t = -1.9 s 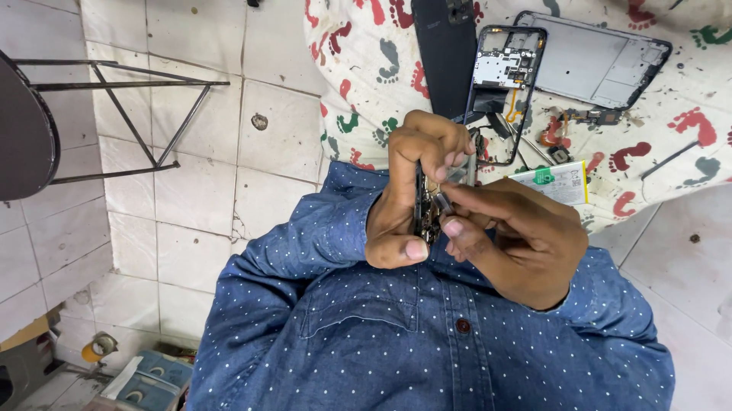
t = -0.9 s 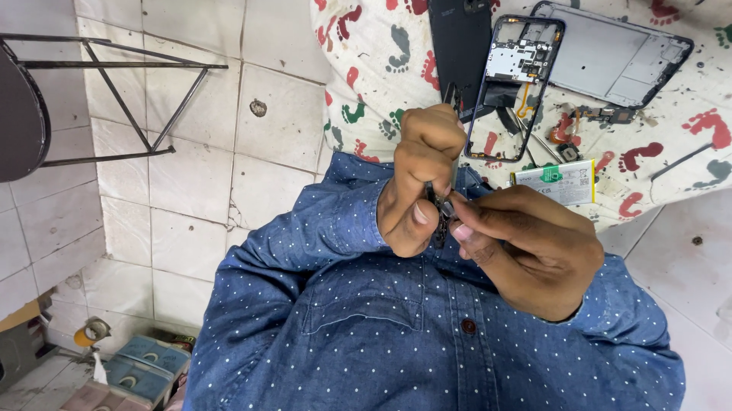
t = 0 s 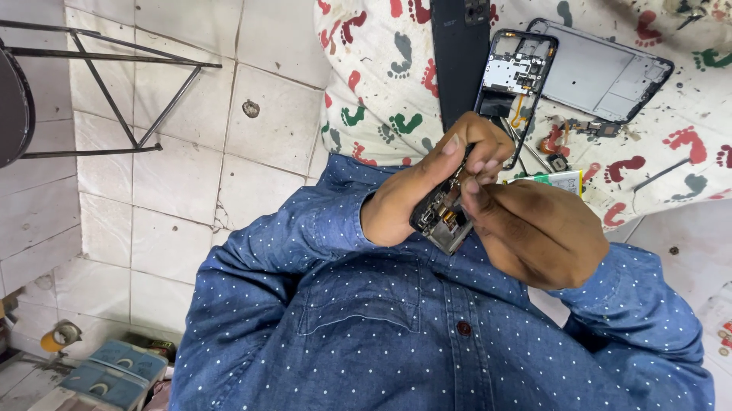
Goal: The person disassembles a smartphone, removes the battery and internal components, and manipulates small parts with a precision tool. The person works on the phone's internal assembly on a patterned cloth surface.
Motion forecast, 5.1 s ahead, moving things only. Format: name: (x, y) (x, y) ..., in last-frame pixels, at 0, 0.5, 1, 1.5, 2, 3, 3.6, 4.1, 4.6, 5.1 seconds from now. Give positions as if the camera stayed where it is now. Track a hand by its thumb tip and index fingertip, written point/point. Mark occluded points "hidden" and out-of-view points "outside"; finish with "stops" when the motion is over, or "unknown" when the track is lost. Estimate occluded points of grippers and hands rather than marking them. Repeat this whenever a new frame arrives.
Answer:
metal tweezers: (459, 202) (460, 199) (454, 209) (460, 213) (462, 211) (465, 206) (466, 215) (462, 212) (469, 209) (464, 204)
left hand: (450, 138)/(466, 175) (432, 170)/(458, 169) (421, 207)/(456, 183) (431, 201)/(465, 193) (455, 148)/(476, 191) (449, 119)/(450, 184) (450, 142)/(452, 192) (446, 146)/(451, 191) (463, 162)/(471, 184) (465, 135)/(463, 175)
right hand: (477, 208)/(471, 196) (471, 216)/(475, 196) (475, 229)/(471, 206) (468, 230)/(474, 219) (488, 218)/(474, 207) (477, 231)/(479, 194) (485, 233)/(487, 200) (480, 232)/(481, 198) (485, 218)/(483, 200) (476, 206)/(479, 195)

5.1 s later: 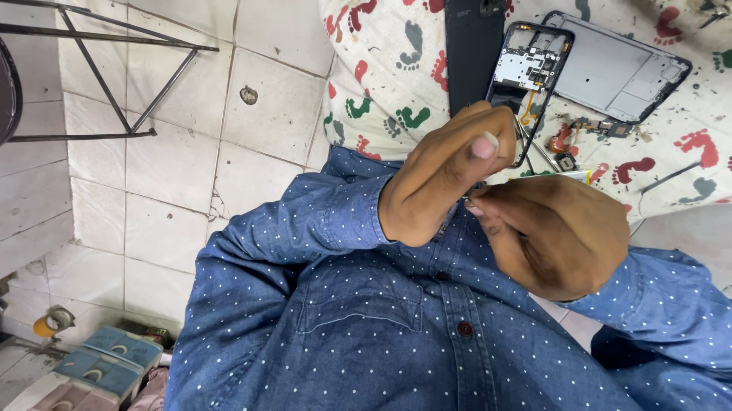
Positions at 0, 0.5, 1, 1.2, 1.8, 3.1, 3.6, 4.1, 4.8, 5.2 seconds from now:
opened phone display chassis: (460, 203) (455, 194) (447, 198) (448, 199) (450, 201) (463, 187) (446, 211) stops
metal tweezers: (471, 204) (598, 180) (496, 206) (475, 202) (469, 202) (597, 193) (474, 213) (470, 203) (611, 201) (533, 213)
left hand: (481, 134)/(473, 174) (490, 111)/(478, 169) (462, 118)/(460, 173) (461, 121)/(457, 173) (460, 125)/(457, 175) (482, 120)/(477, 176) (465, 136)/(460, 179) (472, 138)/(467, 178) (476, 124)/(467, 175) (474, 135)/(473, 167)
right hand: (483, 207)/(488, 196) (508, 192)/(494, 185) (485, 221)/(487, 188) (482, 220)/(487, 188) (479, 219)/(485, 189) (462, 197)/(474, 187) (486, 227)/(489, 198) (484, 223)/(481, 197) (477, 190)/(482, 194) (481, 208)/(485, 190)

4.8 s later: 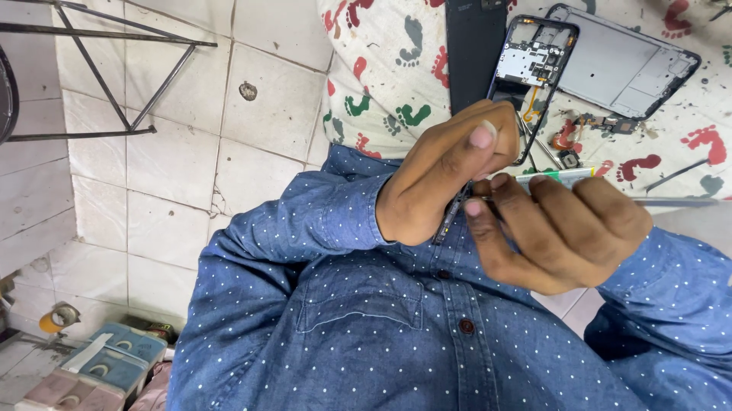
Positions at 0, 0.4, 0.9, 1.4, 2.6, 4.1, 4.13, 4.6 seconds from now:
opened phone display chassis: (454, 209) (453, 213) (460, 217) (457, 216) (457, 198) stops
metal tweezers: (618, 202) (538, 214) (545, 217) (550, 218) (544, 209) (535, 214) (535, 214) (519, 208)
left hand: (480, 124)/(470, 175) (478, 136)/(476, 168) (478, 146)/(478, 166) (468, 149)/(476, 164) (457, 125)/(461, 154) (453, 140)/(458, 146) stops
right hand: (480, 190)/(486, 194) (485, 208)/(489, 190) (475, 207)/(488, 193) (477, 205)/(488, 176) (474, 191)/(482, 162) (468, 185)/(474, 168) (468, 186)/(474, 169) (475, 183)/(485, 172)

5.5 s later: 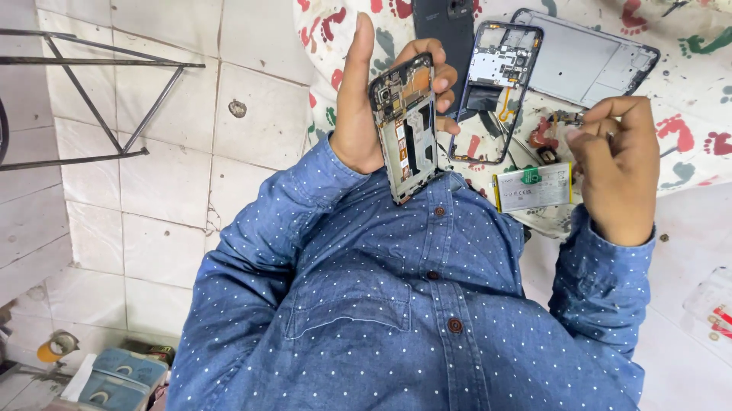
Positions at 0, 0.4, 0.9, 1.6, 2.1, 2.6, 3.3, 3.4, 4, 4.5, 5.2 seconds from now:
opened phone display chassis: (406, 129) (414, 129) (423, 138) (426, 141) (431, 135) (434, 143) (425, 160) (423, 161) (422, 167) (425, 161) (416, 136)
metal tweezers: (512, 184) (520, 177) (512, 173) (439, 165) (439, 169) (437, 164) hidden hidden hidden hidden (432, 176)
left hand: (355, 22)/(437, 61) (378, 55)/(455, 67) (375, 53)/(466, 71) (414, 115)/(461, 84) (421, 133)/(464, 82) (426, 122)/(467, 92) (423, 87)/(473, 106) (425, 85)/(474, 105) (428, 81)/(476, 116) (433, 78)/(478, 104) (382, 135)/(447, 75)
right hand: (579, 136)/(585, 128) (547, 168)/(521, 175) (493, 170)/(503, 153) (449, 190)/(445, 150) (451, 193)/(443, 152) (444, 186)/(450, 158) (448, 171)/(443, 156) (449, 165)/(439, 152) (467, 159)/(456, 136) (486, 155)/(452, 134) (453, 195)/(442, 162)

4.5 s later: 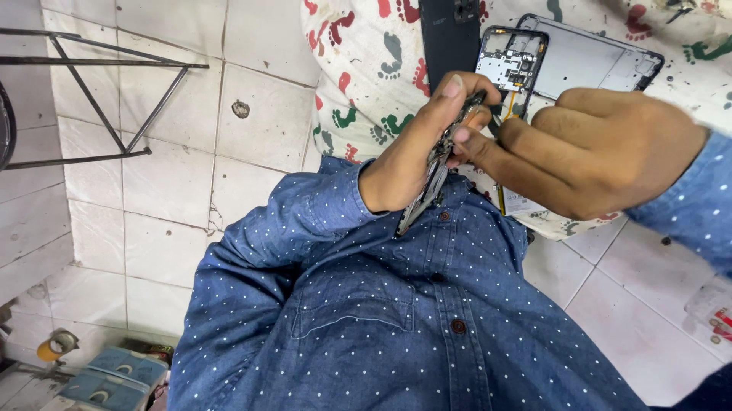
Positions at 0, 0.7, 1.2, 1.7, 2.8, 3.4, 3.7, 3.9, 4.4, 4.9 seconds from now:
opened phone display chassis: (438, 163) (436, 138) (435, 135) (433, 134) (426, 129) (445, 164) (446, 179) (446, 182) (465, 192) (466, 202)
metal tweezers: hidden (446, 178) (443, 176) (442, 175) (440, 179) (458, 175) (474, 185) (485, 191) (516, 209) (493, 208)
left hand: (450, 81)/(492, 109) (406, 135)/(466, 79) (406, 149)/(462, 76) (402, 148)/(459, 74) (405, 172)/(444, 57) (422, 91)/(494, 105) (442, 81)/(504, 127) (457, 90)/(505, 138) (475, 115)/(524, 154) (470, 109)/(537, 151)
right hand: (500, 159)/(468, 137) (467, 197)/(456, 164) (470, 195)/(451, 158) (467, 196)/(448, 158) (465, 201)/(448, 167) (464, 192)/(473, 171) (476, 194)/(457, 166) (476, 180)/(473, 165) (500, 218)/(501, 199) (496, 220)/(514, 192)

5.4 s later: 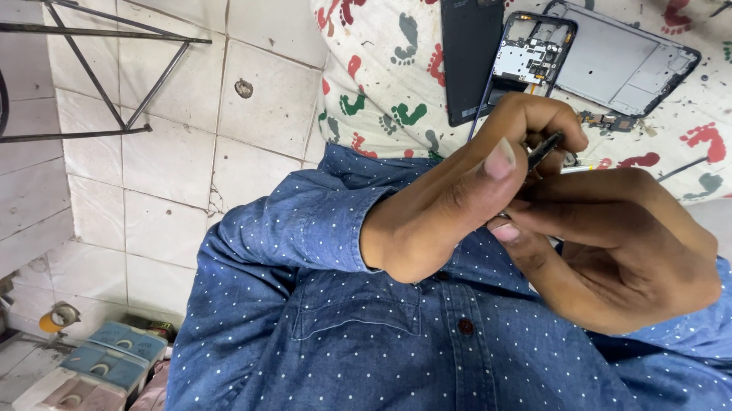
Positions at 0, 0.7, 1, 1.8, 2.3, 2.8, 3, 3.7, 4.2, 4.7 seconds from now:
opened phone display chassis: (528, 163) (508, 166) (510, 163) (534, 153) (522, 150) (518, 148) (514, 148) (524, 144) stops
metal tweezers: (503, 216) hidden hidden (533, 208) hidden hidden hidden (642, 163) hidden hidden
left hand: (494, 154)/(554, 157) (477, 193)/(535, 100) (485, 186)/(538, 117) (501, 169)/(551, 142) (492, 175)/(539, 125) (496, 174)/(536, 117) (501, 176)/(536, 113) (496, 146)/(537, 141) (490, 155)/(531, 125) (488, 159)/(533, 124)
right hand: (504, 232)/(532, 206) (504, 218)/(528, 201) (501, 211)/(524, 211) (526, 224)/(530, 214) (511, 216)/(531, 192) (508, 209)/(527, 190) (510, 210)/(528, 192) (517, 224)/(528, 197) (513, 211)/(525, 196) (516, 208)/(527, 193)

